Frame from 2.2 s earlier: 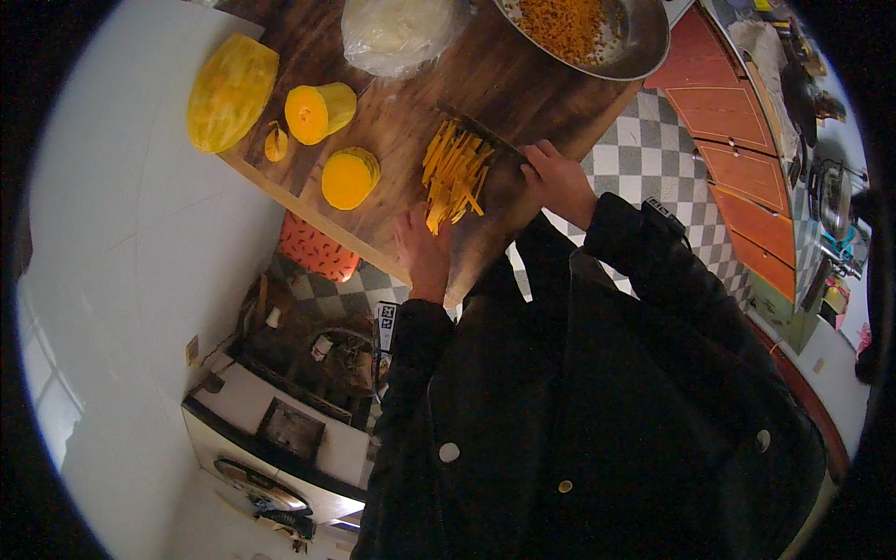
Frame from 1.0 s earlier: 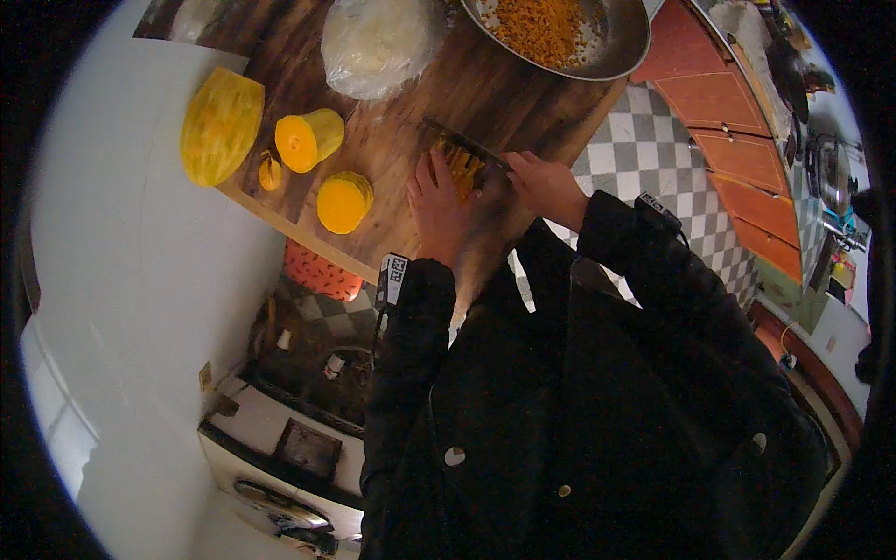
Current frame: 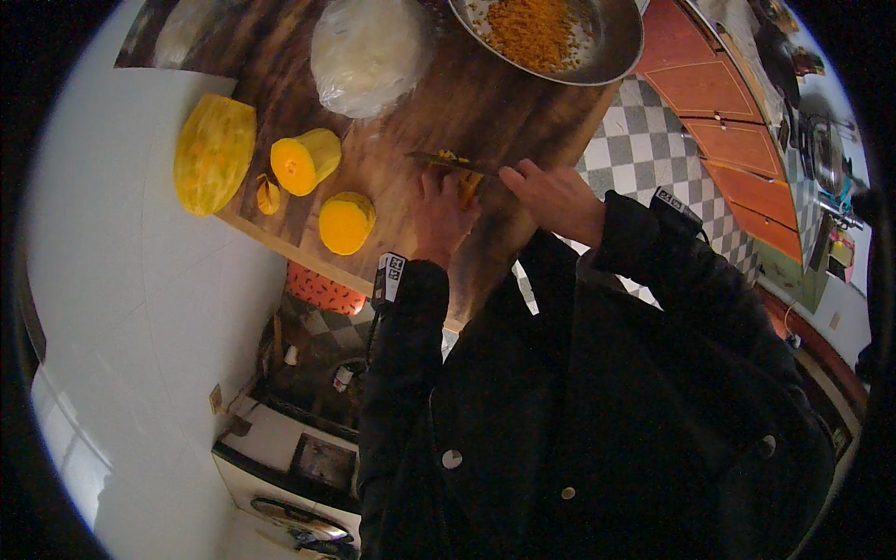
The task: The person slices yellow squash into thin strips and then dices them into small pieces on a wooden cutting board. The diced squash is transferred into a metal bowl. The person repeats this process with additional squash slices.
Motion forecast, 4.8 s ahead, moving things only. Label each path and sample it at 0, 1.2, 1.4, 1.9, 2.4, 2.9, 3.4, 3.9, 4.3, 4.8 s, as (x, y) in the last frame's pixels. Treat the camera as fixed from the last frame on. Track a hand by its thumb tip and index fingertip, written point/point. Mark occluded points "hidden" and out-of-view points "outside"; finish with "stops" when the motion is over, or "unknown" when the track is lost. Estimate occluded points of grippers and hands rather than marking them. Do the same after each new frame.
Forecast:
right hand: (523, 196)/(508, 173) (529, 187)/(509, 167) (521, 193)/(504, 171) (513, 186)/(502, 172) (514, 188)/(501, 170) (517, 193)/(506, 174) (509, 188)/(501, 169) (530, 207)/(519, 192) (509, 198)/(500, 179) (515, 198)/(505, 181)

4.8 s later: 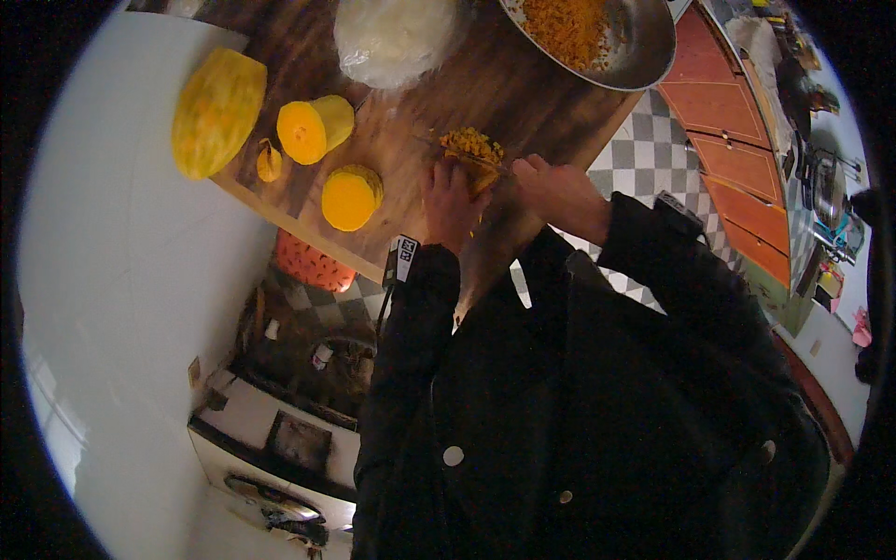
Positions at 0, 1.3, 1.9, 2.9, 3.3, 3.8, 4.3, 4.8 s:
steel cleaver: (472, 158) (477, 168) (472, 166) (468, 169) (485, 142) (479, 178) (462, 170) (464, 177)
bunch of yellow squash strips: (466, 171) (463, 175) (462, 176) (460, 179) (459, 181) (457, 180) stops
left hand: (484, 193)/(464, 168) (477, 185)/(459, 174) (479, 184)/(461, 175) stops
right hand: (528, 191)/(520, 173) (537, 205)/(531, 188) (528, 193)/(520, 177) (514, 194)/(511, 182) (528, 178)/(534, 169) (539, 210)/(535, 198) (517, 200)/(509, 179) (525, 207)/(517, 191)

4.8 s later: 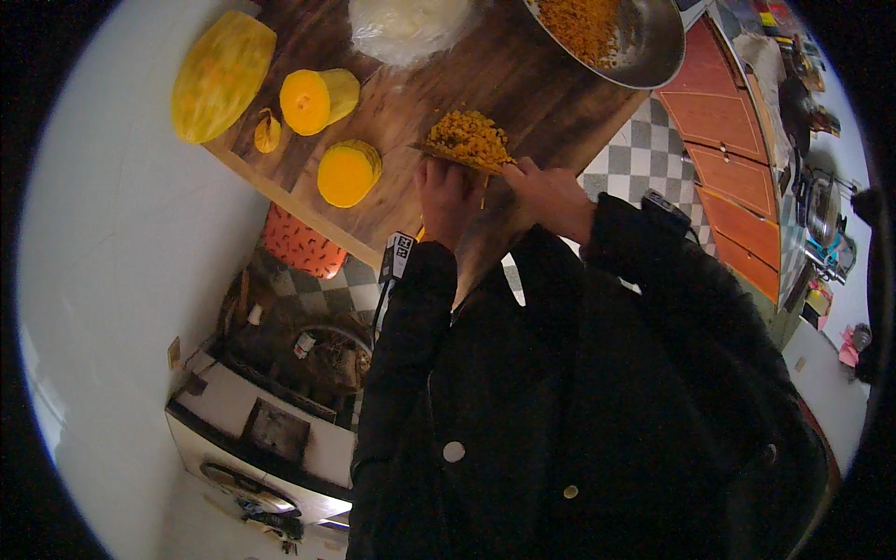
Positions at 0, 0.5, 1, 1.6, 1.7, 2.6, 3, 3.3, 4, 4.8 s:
steel cleaver: (465, 160) (467, 160) (471, 162) (480, 110) (486, 106) (473, 118) (462, 106) (481, 143) (469, 167) (463, 164)
left hand: (477, 176)/(464, 165) (479, 176)/(466, 168) (479, 180)/(465, 168) (428, 147)/(417, 143) (434, 149)/(422, 143) (494, 191)/(483, 185) (463, 191)/(453, 187) (480, 192)/(466, 173) stops
right hand: (524, 194)/(517, 177) (525, 192)/(521, 178) (525, 192)/(521, 177) (523, 157)/(530, 145) (528, 157)/(532, 143) (517, 165)/(519, 149) (503, 159)/(506, 143) (531, 181)/(536, 172) (527, 202)/(518, 185) (512, 195)/(511, 179)

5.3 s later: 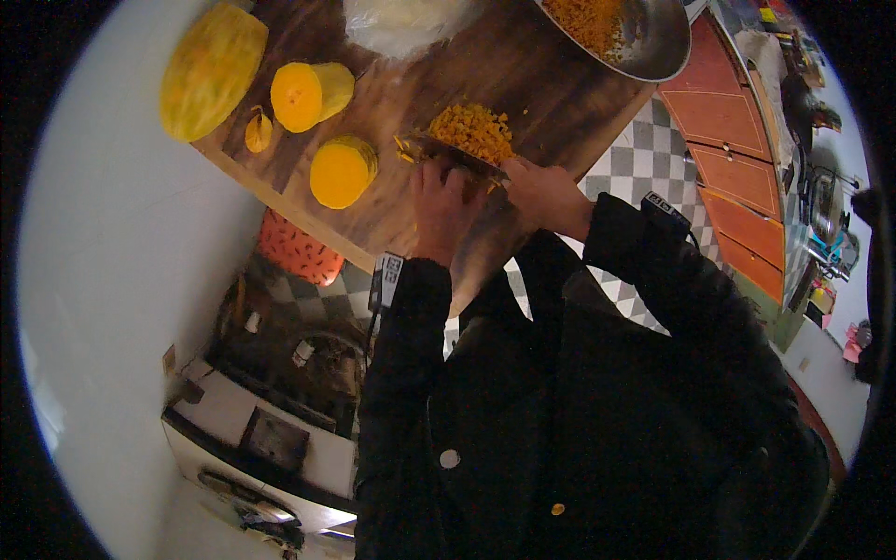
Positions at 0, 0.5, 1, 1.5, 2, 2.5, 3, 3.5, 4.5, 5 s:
steel cleaver: (461, 157) (489, 126) (475, 169) (460, 170) (452, 172) (451, 172) (468, 142) (466, 178) (464, 179) (460, 111)
left hand: (479, 187)/(466, 177) (439, 172)/(428, 159) (464, 195)/(450, 184) (466, 192)/(456, 182) (468, 192)/(459, 183) (469, 192)/(457, 182) (476, 194)/(458, 183) (467, 197)/(458, 188) (470, 198)/(461, 189) (489, 198)/(474, 191)
right hand: (509, 190)/(511, 176) (537, 175)/(546, 167) (536, 209)/(534, 187) (518, 197)/(514, 181) (512, 201)/(505, 184) (510, 201)/(504, 184) (527, 181)/(530, 169) (533, 205)/(527, 194) (519, 207)/(514, 192) (508, 164)/(510, 145)

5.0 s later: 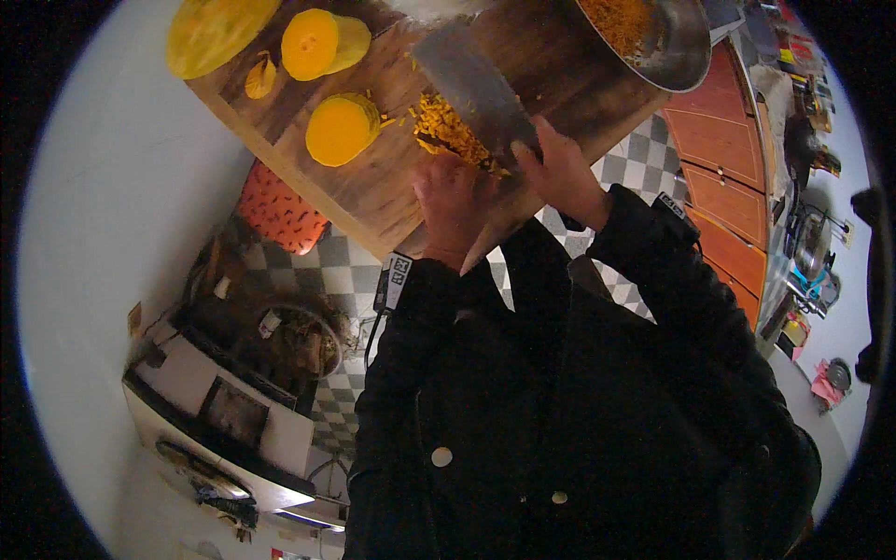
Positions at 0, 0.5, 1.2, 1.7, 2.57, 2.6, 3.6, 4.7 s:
steel cleaver: (473, 87) (486, 83) (490, 115) (493, 117) (489, 131) (489, 130) (475, 148) (469, 168)
left hand: (487, 180)/(473, 170) (477, 174)/(464, 163) (439, 172)/(433, 161) (433, 147)/(426, 144) (449, 155)/(435, 146) (448, 151)/(435, 143) (446, 164)/(439, 152) (462, 187)/(454, 173)
right hand: (514, 147)/(519, 129) (508, 144)/(513, 125) (532, 169)/(535, 153) (539, 172)/(546, 162) (542, 185)/(545, 172) (542, 184)/(546, 171) (539, 200)/(536, 180) (526, 206)/(519, 188)

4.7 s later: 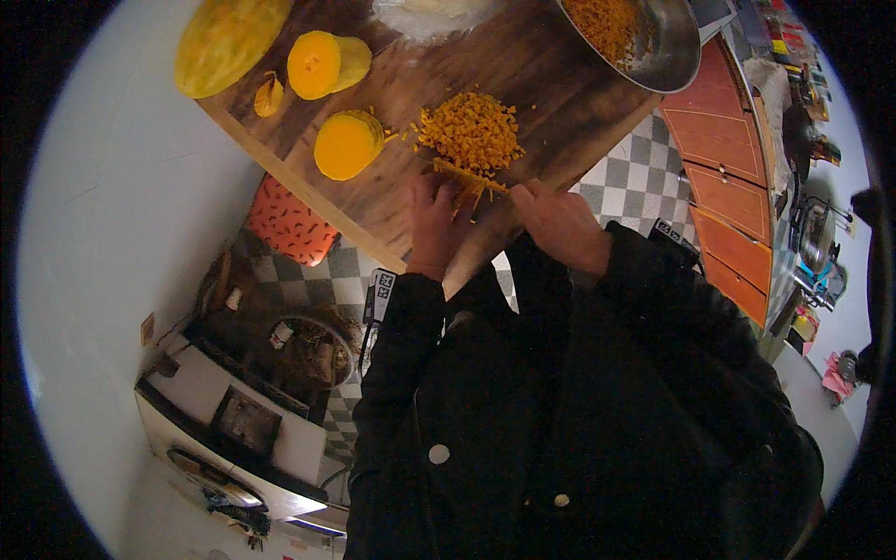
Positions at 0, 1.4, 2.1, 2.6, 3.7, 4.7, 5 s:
steel cleaver: (470, 178) (456, 169) (452, 180) (468, 159) (449, 185) (493, 100) (492, 121)
bunch of yellow squash strips: (456, 188) (448, 189) (447, 196) (447, 191) (438, 201) stops
left hand: (464, 196)/(456, 184) (461, 195)/(457, 182) (462, 197)/(456, 186) (472, 206)/(459, 194) (464, 204)/(456, 193) (507, 184)/(506, 169) (481, 201)/(477, 189)
right hand: (527, 213)/(519, 195) (509, 211)/(504, 191) (503, 219)/(502, 202) (521, 199)/(525, 189) (511, 218)/(508, 208) (537, 151)/(545, 139) (540, 169)/(542, 156)

